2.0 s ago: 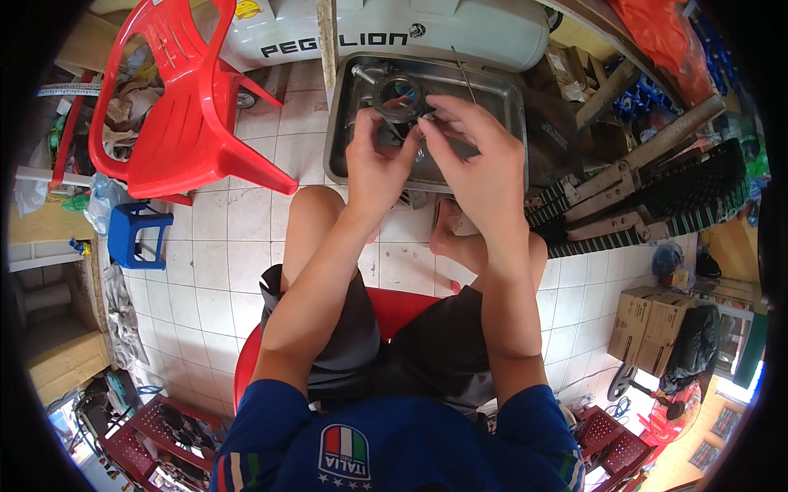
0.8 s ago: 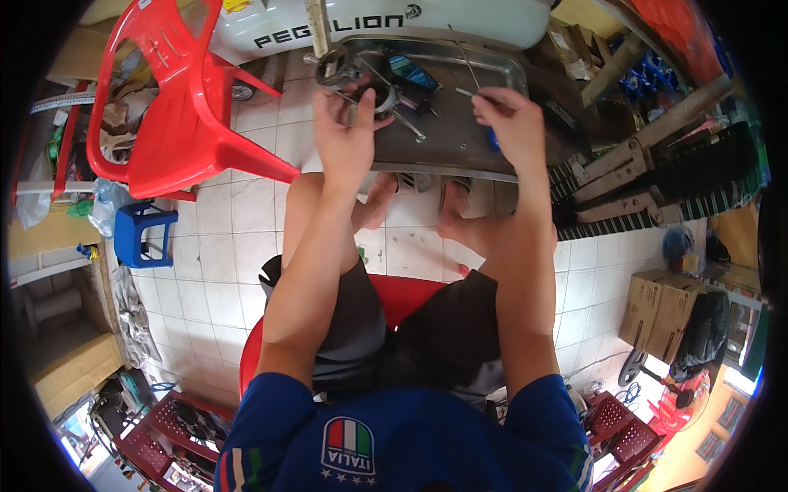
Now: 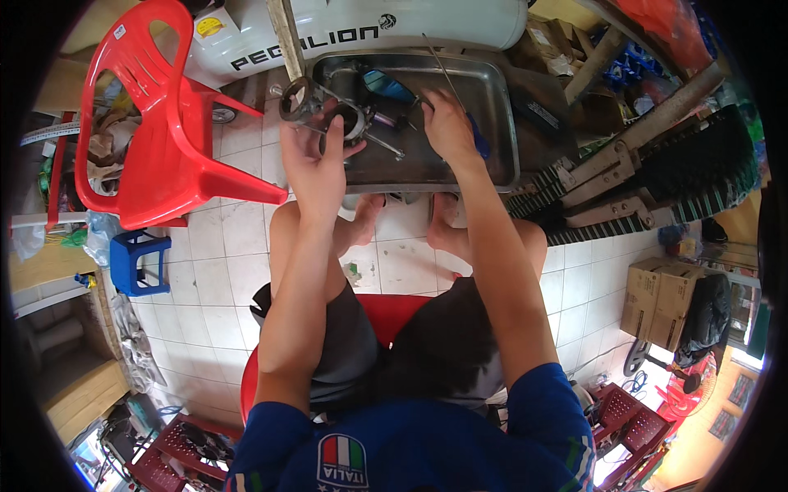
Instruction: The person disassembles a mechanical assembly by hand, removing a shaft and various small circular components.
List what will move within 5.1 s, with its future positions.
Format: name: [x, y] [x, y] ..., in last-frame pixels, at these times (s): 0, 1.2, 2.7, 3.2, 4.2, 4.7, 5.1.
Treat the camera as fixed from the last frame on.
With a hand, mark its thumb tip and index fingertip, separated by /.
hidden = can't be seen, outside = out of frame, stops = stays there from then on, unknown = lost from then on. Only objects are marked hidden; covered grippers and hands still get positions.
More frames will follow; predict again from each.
metal ring fixture with long bolts: [302, 101] [345, 89] [359, 92] [356, 91] [365, 91] [353, 91] [366, 92]
left hand: [338, 120]/[314, 106] [369, 122]/[355, 106] [379, 124]/[367, 106] [377, 122]/[365, 106] [387, 128]/[376, 108] [382, 126]/[370, 108] [387, 128]/[377, 111]
right hand: [425, 107]/[425, 93] [418, 120]/[414, 95] [413, 99]/[430, 111] [427, 122]/[426, 80] [429, 103]/[431, 70] [442, 116]/[445, 65] [433, 102]/[438, 70]

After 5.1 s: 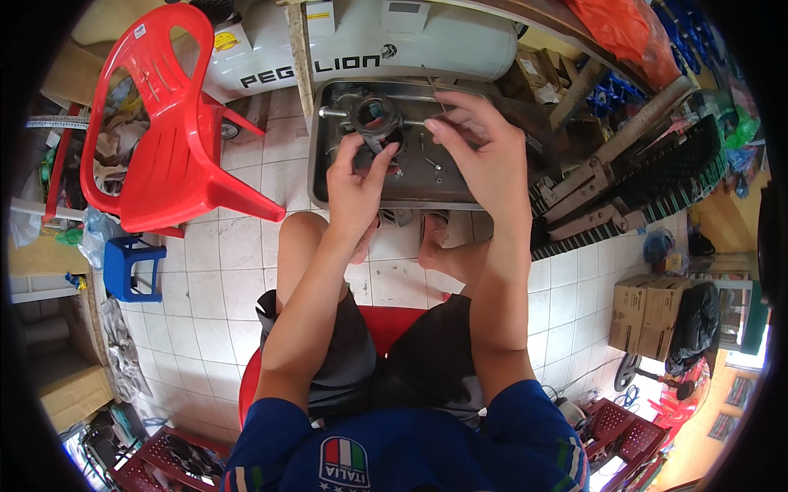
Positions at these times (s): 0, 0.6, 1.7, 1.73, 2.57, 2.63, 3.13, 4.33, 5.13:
right hand: [435, 126]/[439, 99] [435, 128]/[441, 96] [439, 127]/[447, 91] [440, 128]/[447, 91] [439, 133]/[444, 95] [437, 130]/[443, 96] [437, 135]/[446, 90] [442, 129]/[451, 94] [457, 146]/[463, 134]

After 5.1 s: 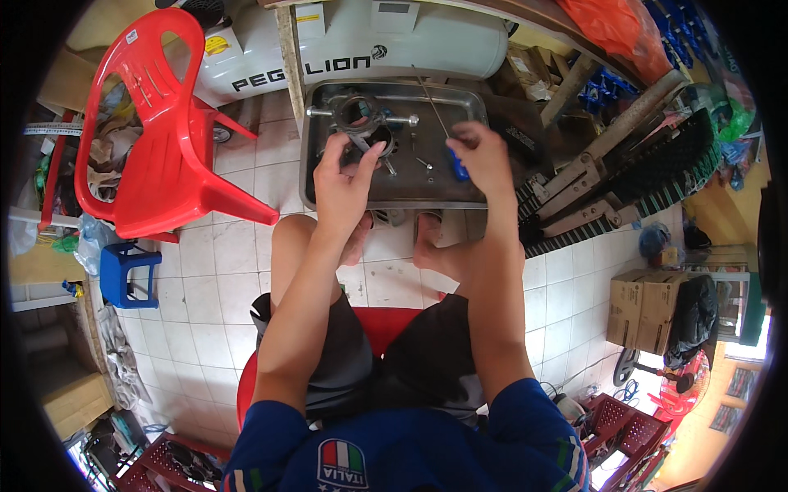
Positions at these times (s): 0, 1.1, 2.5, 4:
metal ring fixture with long bolts: [356, 114] [358, 112] [376, 116] [330, 113]
short steel bolt: [424, 162] [381, 151] [399, 131] [444, 149]
left hand: [380, 148]/[368, 135] [378, 147]/[367, 134] [398, 155]/[390, 143] [360, 136]/[354, 118]
right hand: [449, 145]/[455, 133] [392, 170]/[387, 148] [406, 146]/[412, 129] [450, 150]/[445, 146]

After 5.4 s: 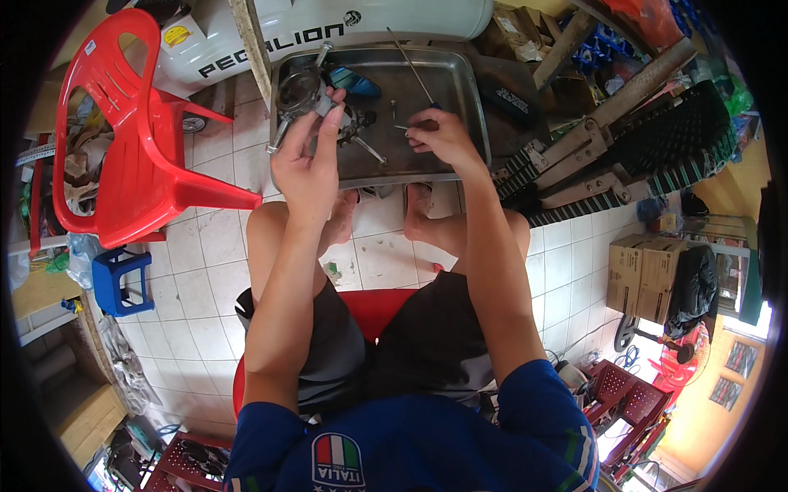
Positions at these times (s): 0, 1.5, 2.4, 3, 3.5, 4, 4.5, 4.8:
metal ring fixture with long bolts: [300, 93] [330, 94] [317, 124] [309, 131] [309, 117] stops
short steel bolt: [404, 128] [378, 103] [425, 87] [413, 90] [401, 95] [398, 89] [397, 94] [390, 103]
small steel nut: hidden [377, 120] hidden hidden hidden hidden [365, 90] [374, 100]
left hand: [335, 116]/[330, 99] [374, 130]/[359, 110] [320, 127]/[324, 116] [313, 133]/[311, 126] [337, 153]/[322, 144] [393, 110]/[387, 89] [362, 103]/[363, 85] [371, 114]/[374, 98]
right hand: [409, 132]/[408, 124] [390, 114]/[387, 101] [429, 94]/[428, 89] [418, 97]/[416, 91] [409, 103]/[404, 97] [412, 99]/[404, 87] [412, 99]/[407, 84] [405, 111]/[403, 96]

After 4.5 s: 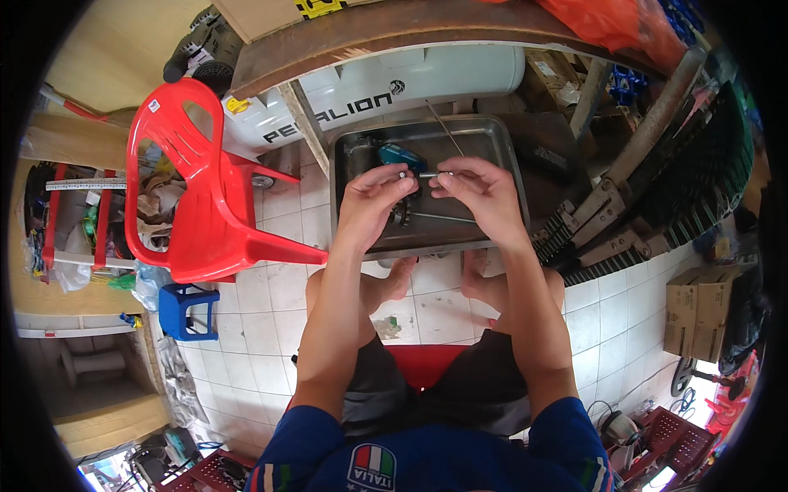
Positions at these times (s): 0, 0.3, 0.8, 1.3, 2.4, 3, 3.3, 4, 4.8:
small steel nut: [403, 175] [414, 183] [415, 183] [413, 183] [418, 176] [421, 173] hidden hidden hidden
left hand: [404, 183]/[404, 165] [414, 192]/[416, 175] [417, 192]/[418, 176] [413, 189]/[413, 173] [415, 182]/[414, 165] [419, 179]/[416, 168] [422, 180]/[421, 168] [458, 162]/[457, 150] [465, 186]/[462, 176]
right hand: [445, 180]/[441, 163] [440, 189]/[439, 175] [440, 191]/[440, 178] [436, 190]/[436, 179] [437, 187]/[437, 176] [438, 187]/[437, 176] [440, 186]/[439, 175] [520, 145]/[486, 156] outside/[198, 422]

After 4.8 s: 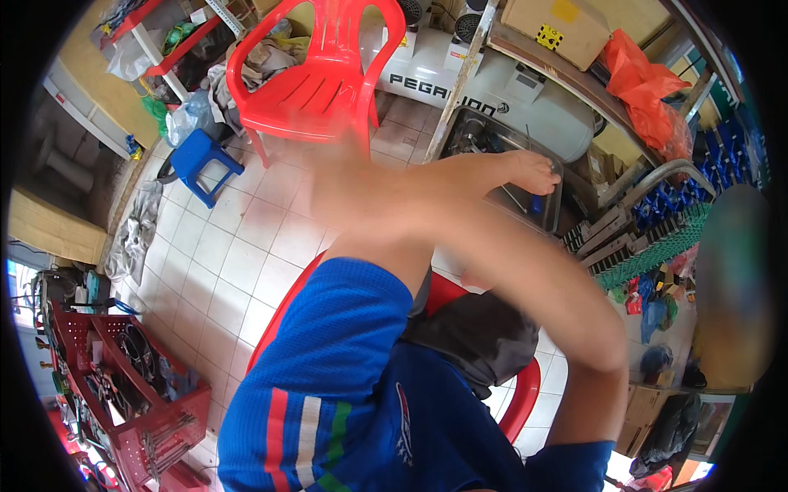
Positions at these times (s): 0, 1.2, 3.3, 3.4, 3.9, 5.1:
short steel bolt: hidden hidden [545, 149] hidden hidden [534, 247]
left hand: [527, 170]/[527, 165] [533, 161]/[530, 158] [538, 157]/[537, 138] [536, 163]/[533, 141] [518, 215]/[517, 196] [542, 251]/[517, 248]
right hand: [257, 225]/[285, 178] [304, 116]/[283, 123] [550, 156]/[541, 158] [554, 165]/[543, 167] [538, 212]/[529, 220] [547, 242]/[539, 244]

